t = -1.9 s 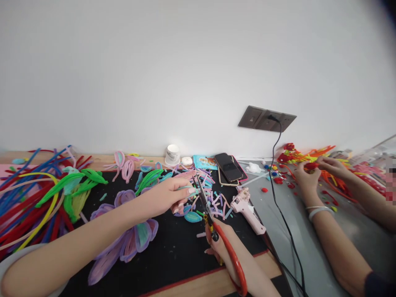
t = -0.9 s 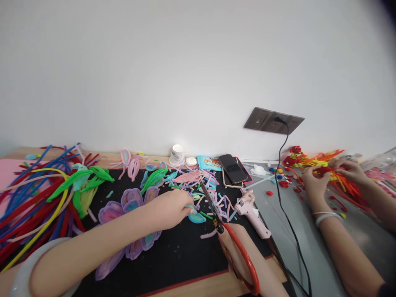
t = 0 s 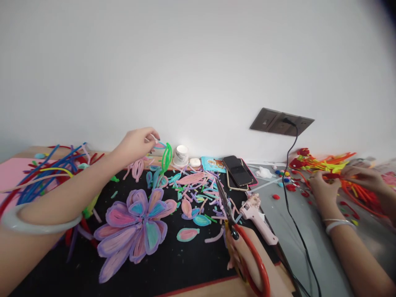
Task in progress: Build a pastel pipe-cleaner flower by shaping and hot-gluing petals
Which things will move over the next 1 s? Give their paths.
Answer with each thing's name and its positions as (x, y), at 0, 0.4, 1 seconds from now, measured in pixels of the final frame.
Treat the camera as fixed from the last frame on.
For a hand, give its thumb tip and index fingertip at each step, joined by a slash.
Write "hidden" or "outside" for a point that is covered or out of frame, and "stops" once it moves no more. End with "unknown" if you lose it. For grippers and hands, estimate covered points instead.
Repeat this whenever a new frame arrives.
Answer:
blue and pink pipe-cleaner petal: (157, 144) (161, 150) (195, 193)
green pipe-cleaner leaf: (166, 158) (172, 165) (171, 164)
left hand: (155, 143)/(159, 142) (159, 143)/(163, 146) (198, 191)/(191, 190)
right hand: (359, 171)/(322, 175) outside unknown

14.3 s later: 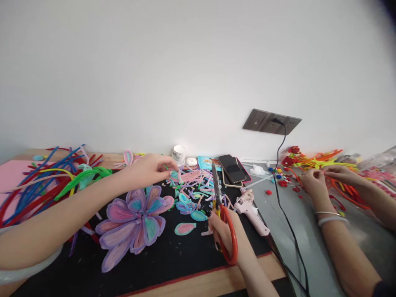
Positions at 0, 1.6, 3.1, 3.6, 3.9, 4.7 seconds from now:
red and yellow handled scissors: (218, 202) (215, 205) hidden (224, 217) stops
mint and pink pipe-cleaner petal: (174, 175) (185, 183) (187, 192) (202, 218) stops
left hand: (173, 174)/(176, 173) (191, 182)/(188, 182) (190, 194)/(186, 193) (190, 176)/(189, 173) (168, 172)/(172, 171) (167, 165)/(170, 161)
right hand: (211, 206)/(218, 222) (212, 214)/(210, 223) unknown

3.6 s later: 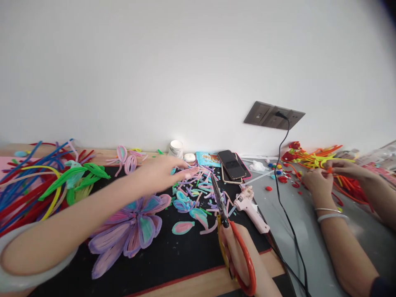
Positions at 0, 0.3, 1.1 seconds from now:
left hand: (188, 173)/(187, 171) (165, 169)/(169, 167) (163, 162)/(167, 157)
right hand: (315, 162)/(309, 178) (304, 172)/(316, 180) (303, 173)/(310, 184)

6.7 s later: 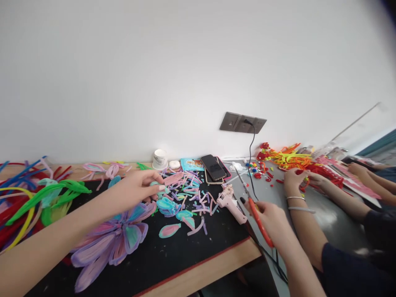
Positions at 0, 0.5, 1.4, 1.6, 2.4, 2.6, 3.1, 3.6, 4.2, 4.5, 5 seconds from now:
red and yellow handled scissors: (250, 200) (265, 196) (256, 190) stops
purple pastel pipe-cleaner flower: (116, 233) (116, 233) (116, 233) (116, 233) (114, 233) (117, 229) (113, 225) (98, 226) (102, 222) (111, 221) (112, 219)
curled mint and pink petal: (158, 187) (141, 189) (166, 217) (154, 216) (180, 213) (143, 255) (119, 249) (102, 248) (209, 220) (205, 219) (190, 208)
left hand: (167, 188)/(162, 187) (147, 189)/(146, 184) (162, 214)/(169, 215) (150, 209)/(158, 213) (78, 233)/(78, 201) (90, 238)/(81, 208) (92, 226)/(86, 206) (72, 226)/(67, 207) (77, 232)/(62, 215) (90, 233)/(73, 215) (76, 241)/(45, 222)
right hand: (243, 202)/(251, 218) (269, 194)/(273, 191) (166, 222)/(173, 225) (153, 222)/(162, 232) (176, 220)/(181, 223) (139, 262)/(146, 258) (114, 255)/(127, 251) (96, 258)/(114, 253) (208, 223)/(211, 221) (203, 219)/(205, 219) (192, 209)/(189, 207)

